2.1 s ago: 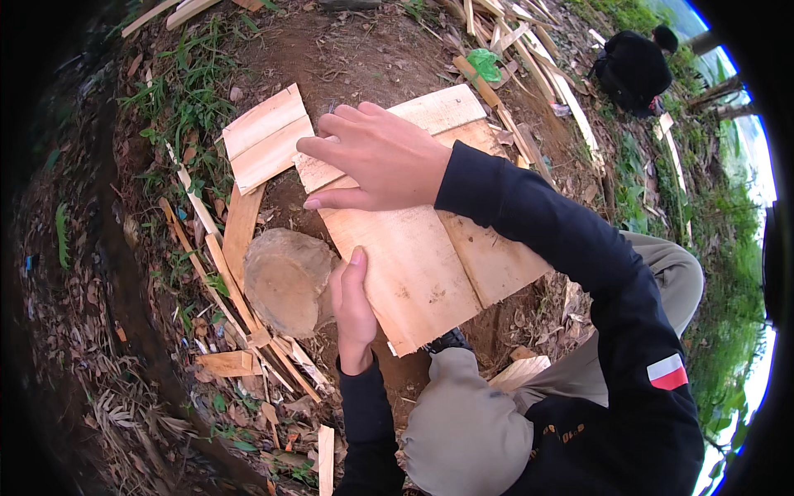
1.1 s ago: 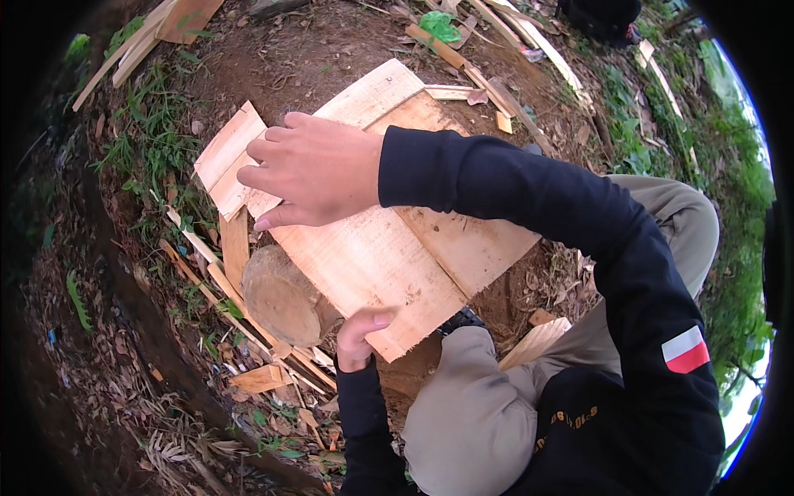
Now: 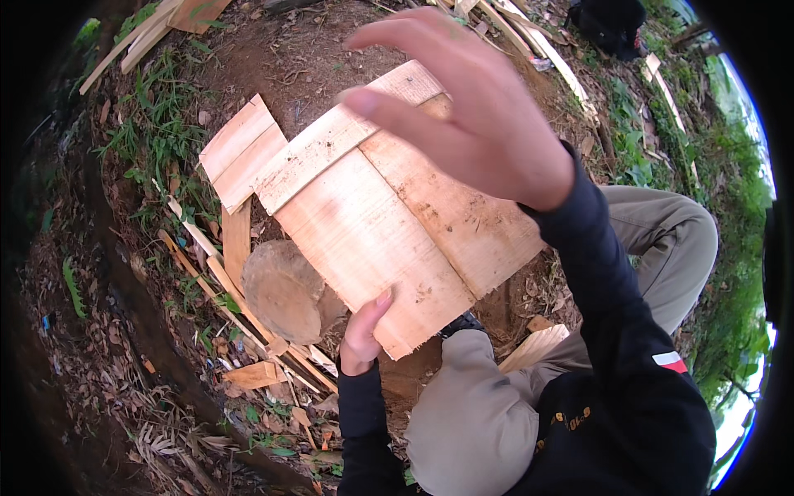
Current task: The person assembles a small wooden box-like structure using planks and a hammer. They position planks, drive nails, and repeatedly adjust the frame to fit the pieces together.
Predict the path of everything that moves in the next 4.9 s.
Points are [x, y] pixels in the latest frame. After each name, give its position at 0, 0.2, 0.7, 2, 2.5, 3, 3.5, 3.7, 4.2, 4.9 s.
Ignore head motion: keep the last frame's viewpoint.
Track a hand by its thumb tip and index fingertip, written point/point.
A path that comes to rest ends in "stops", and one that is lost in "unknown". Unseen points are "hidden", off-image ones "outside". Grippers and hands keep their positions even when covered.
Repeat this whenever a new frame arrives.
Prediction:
wooden plank panel with cross batten: [397, 205] [403, 201] [399, 201] [398, 199] [399, 202] [415, 208] [375, 218] [370, 224] [386, 215] [395, 214]
left hand: [380, 298]/[403, 280] [386, 294]/[403, 269] [381, 298]/[399, 275] [359, 288]/[383, 261] [355, 287]/[382, 260] [383, 274]/[416, 253] [396, 270]/[446, 242] [397, 274]/[454, 245] [421, 277]/[465, 247] [362, 243]/[368, 239]
right hand: [378, 112]/[391, 62] [523, 177]/[523, 162] [498, 201]/[500, 176] [498, 205]/[500, 178] [496, 211]/[500, 184] [284, 196]/[265, 149] [301, 196]/[272, 156] [302, 182]/[270, 151] [300, 155]/[288, 134] [306, 150]/[294, 121]

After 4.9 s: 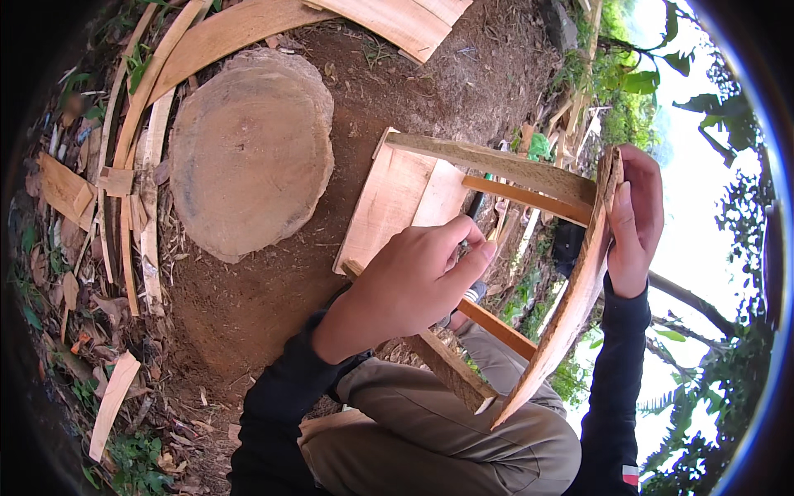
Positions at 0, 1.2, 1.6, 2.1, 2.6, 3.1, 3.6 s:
wooden frame with base and four posts: [462, 208] [430, 210] [417, 216] [409, 218] [400, 217] [436, 238] [399, 201]
left hand: [491, 253]/[479, 247] [575, 182]/[555, 172] [569, 183]/[558, 146] [559, 167]/[568, 131] [570, 166]/[558, 127] [398, 165]/[397, 179] [563, 173]/[567, 133]
right hand: [621, 190]/[617, 149] [633, 197]/[629, 151] [620, 185]/[610, 140] [610, 178]/[597, 130] [620, 169]/[605, 128] [612, 175]/[595, 128] [608, 180]/[609, 135]

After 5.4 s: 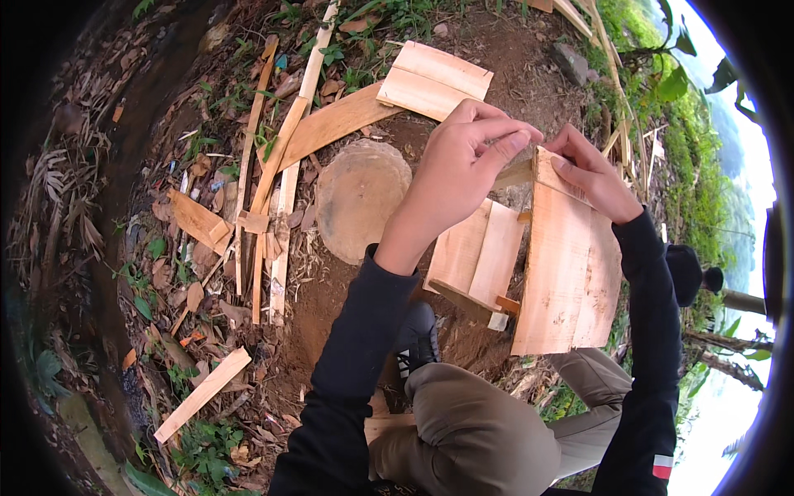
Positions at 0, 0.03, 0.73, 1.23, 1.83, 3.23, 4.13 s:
wooden plank panel with cross batten: [571, 263] [573, 265] [561, 272] [563, 275] [568, 276] [558, 273] [538, 246]
small metal nail: [535, 145] [539, 146] hidden hidden hidden [558, 164] [518, 145]
left hand: [518, 135]/[523, 132] [527, 136]/[530, 133] [561, 161]/[564, 154] [561, 165]/[563, 154] [573, 172]/[567, 160] [552, 168]/[554, 162] [517, 138]/[517, 133]
right hand: [554, 160]/[555, 156] [555, 162]/[555, 157] [555, 165]/[558, 156] [557, 168]/[559, 158] [561, 171]/[561, 160] [558, 174]/[576, 164] [546, 307]/[549, 313]

